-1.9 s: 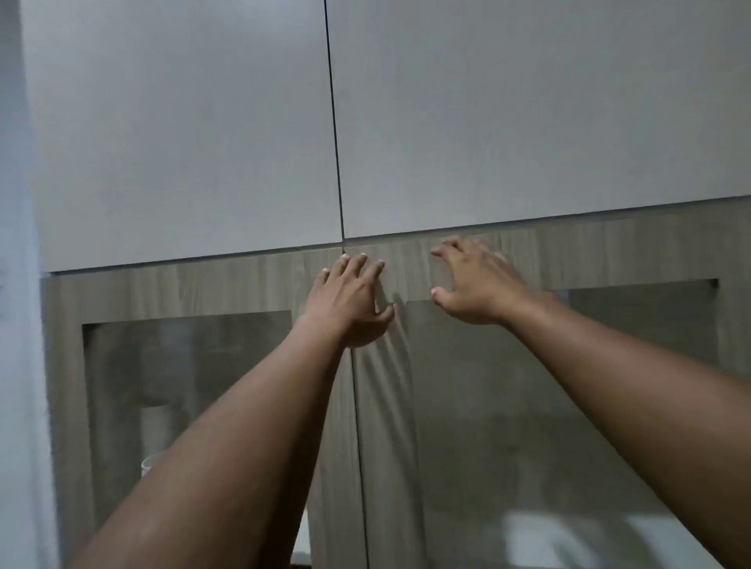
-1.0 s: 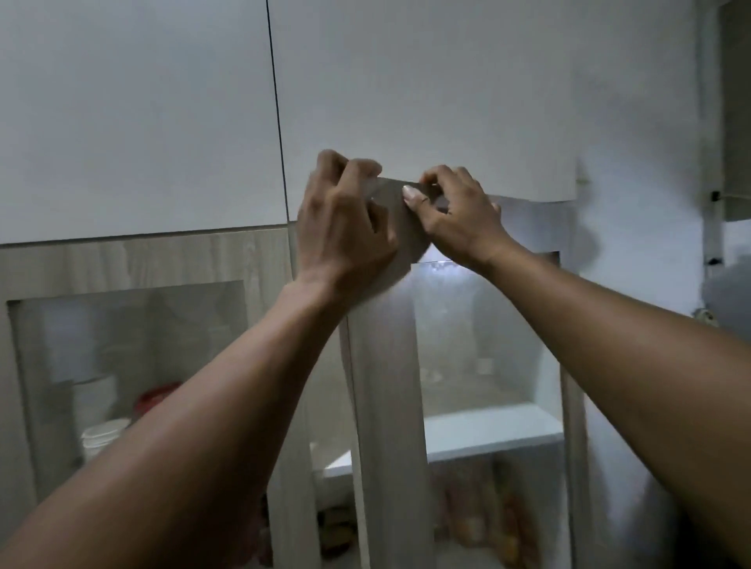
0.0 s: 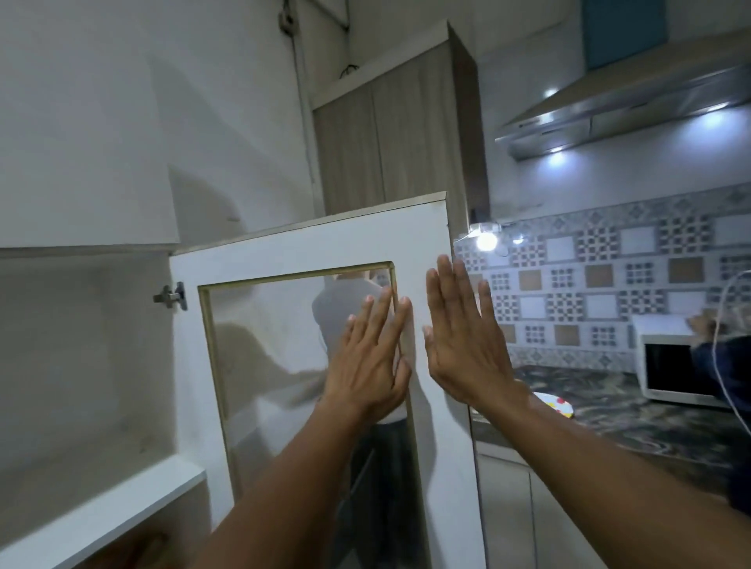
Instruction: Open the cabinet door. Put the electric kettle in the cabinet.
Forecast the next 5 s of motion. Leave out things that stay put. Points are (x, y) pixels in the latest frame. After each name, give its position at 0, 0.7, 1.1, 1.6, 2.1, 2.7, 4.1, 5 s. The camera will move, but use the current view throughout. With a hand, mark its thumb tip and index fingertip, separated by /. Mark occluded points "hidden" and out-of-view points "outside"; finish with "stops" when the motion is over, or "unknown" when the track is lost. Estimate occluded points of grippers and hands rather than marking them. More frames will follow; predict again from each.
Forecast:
left hand: (411, 350)/(401, 297) (396, 355)/(388, 310) (122, 492)/(119, 420) unknown
right hand: (426, 325)/(442, 269) (440, 347)/(448, 294) (200, 457)/(200, 395) unknown

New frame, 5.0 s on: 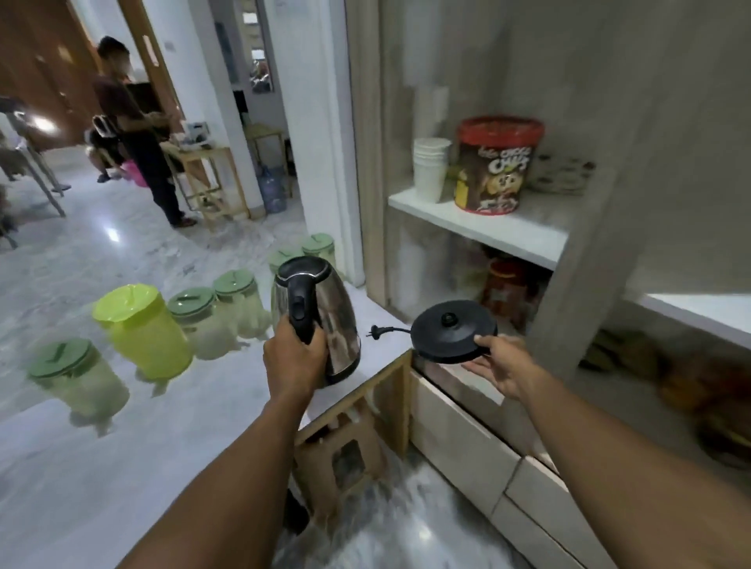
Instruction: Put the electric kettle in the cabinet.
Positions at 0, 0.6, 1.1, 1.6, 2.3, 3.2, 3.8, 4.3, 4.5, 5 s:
steel electric kettle: (315, 317) (580, 358) outside outside outside outside outside outside outside outside
round black kettle base: (453, 330) outside outside outside outside outside outside stops
left hand: (318, 326)/(308, 325) (603, 358)/(576, 354) outside outside outside outside outside outside outside outside
right hand: (474, 342)/(475, 337) outside outside outside outside outside outside outside stops

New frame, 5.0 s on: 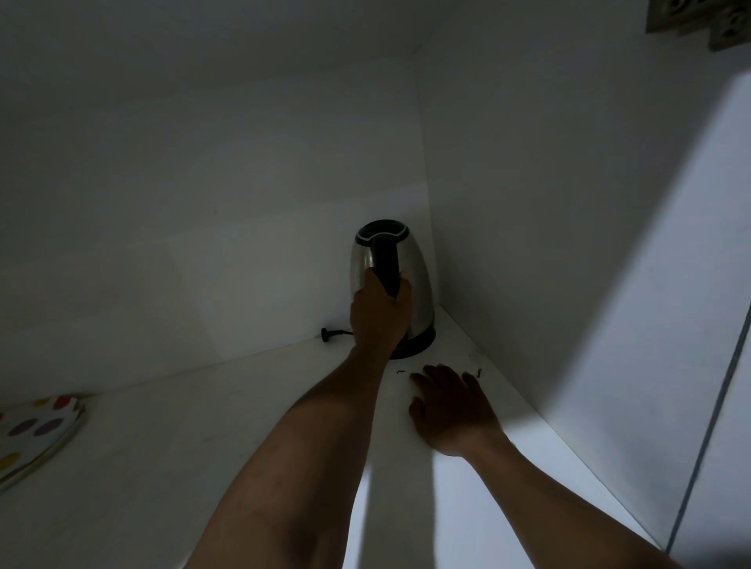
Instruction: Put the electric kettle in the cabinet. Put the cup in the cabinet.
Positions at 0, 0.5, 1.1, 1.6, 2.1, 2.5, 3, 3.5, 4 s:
left hand: (402, 272)/(390, 283) (405, 267)/(379, 272) (383, 315)/(353, 307) outside/(183, 553) unknown
right hand: (415, 394)/(413, 367) (414, 393)/(412, 367) (423, 408)/(417, 384) (269, 568)/(273, 491) unknown

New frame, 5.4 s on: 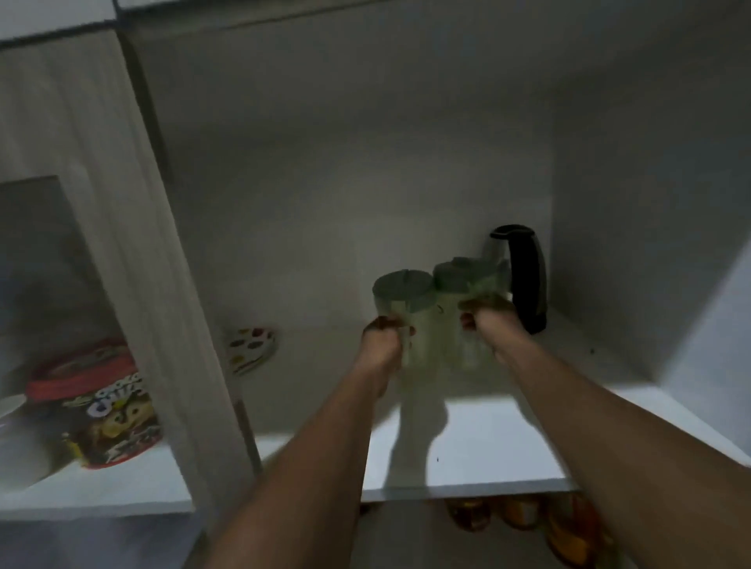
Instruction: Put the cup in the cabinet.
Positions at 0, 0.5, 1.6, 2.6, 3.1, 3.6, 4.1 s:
clear pitcher with green lid: (467, 307) (463, 290) (476, 287) stops
clear pitcher with green lid: (406, 319) (415, 298) (429, 293) stops
left hand: (394, 321)/(411, 323) (420, 283)/(432, 292) (406, 289)/(393, 295) unknown
right hand: (462, 308)/(461, 309) (456, 291)/(454, 295) (427, 279)/(443, 272) unknown

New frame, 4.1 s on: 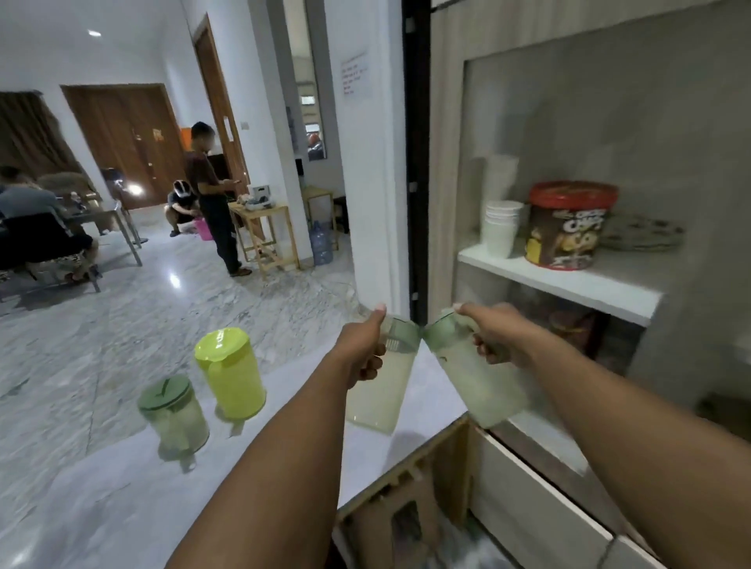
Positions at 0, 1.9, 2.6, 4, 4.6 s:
clear pitcher with green lid: (475, 368) outside outside stops
clear pitcher with green lid: (383, 374) outside outside stops
clear pitcher with green lid: (175, 414) hidden hidden (171, 405) (255, 405)
large lime-green pitcher: (230, 373) hidden hidden (228, 361) (359, 385)
left hand: (385, 307)/(387, 335) outside outside (179, 415)/(173, 424) (264, 372)/(259, 383)
right hand: (453, 308)/(465, 328) outside outside (207, 380)/(221, 388) (341, 338)/(349, 347)

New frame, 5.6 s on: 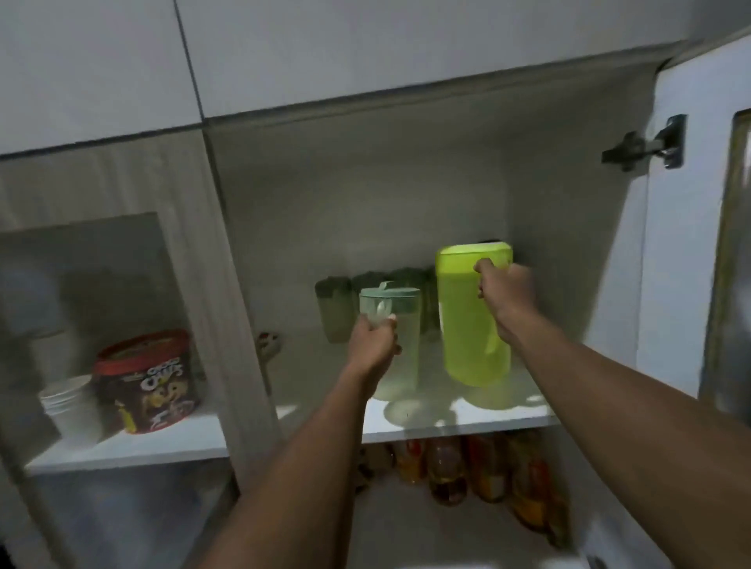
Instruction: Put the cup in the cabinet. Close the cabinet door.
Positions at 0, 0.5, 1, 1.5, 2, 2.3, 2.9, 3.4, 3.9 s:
wood-framed glass cabinet door: (710, 340) (710, 340) (710, 340) (710, 340) (710, 340) outside outside (571, 562) (483, 388)
clear pitcher with green lid: (391, 343) (404, 312) (402, 317) (402, 317) (402, 317) (402, 317) (402, 317) (402, 317) hidden
large lime-green pitcher: (475, 313) (451, 300) stops
left hand: (390, 321)/(388, 324) (412, 310)/(395, 315) (418, 314)/(388, 316) (576, 397)/(536, 350) unknown
right hand: (476, 265)/(476, 279) (455, 273)/(457, 289) (453, 297)/(472, 292) (652, 350)/(683, 324) unknown

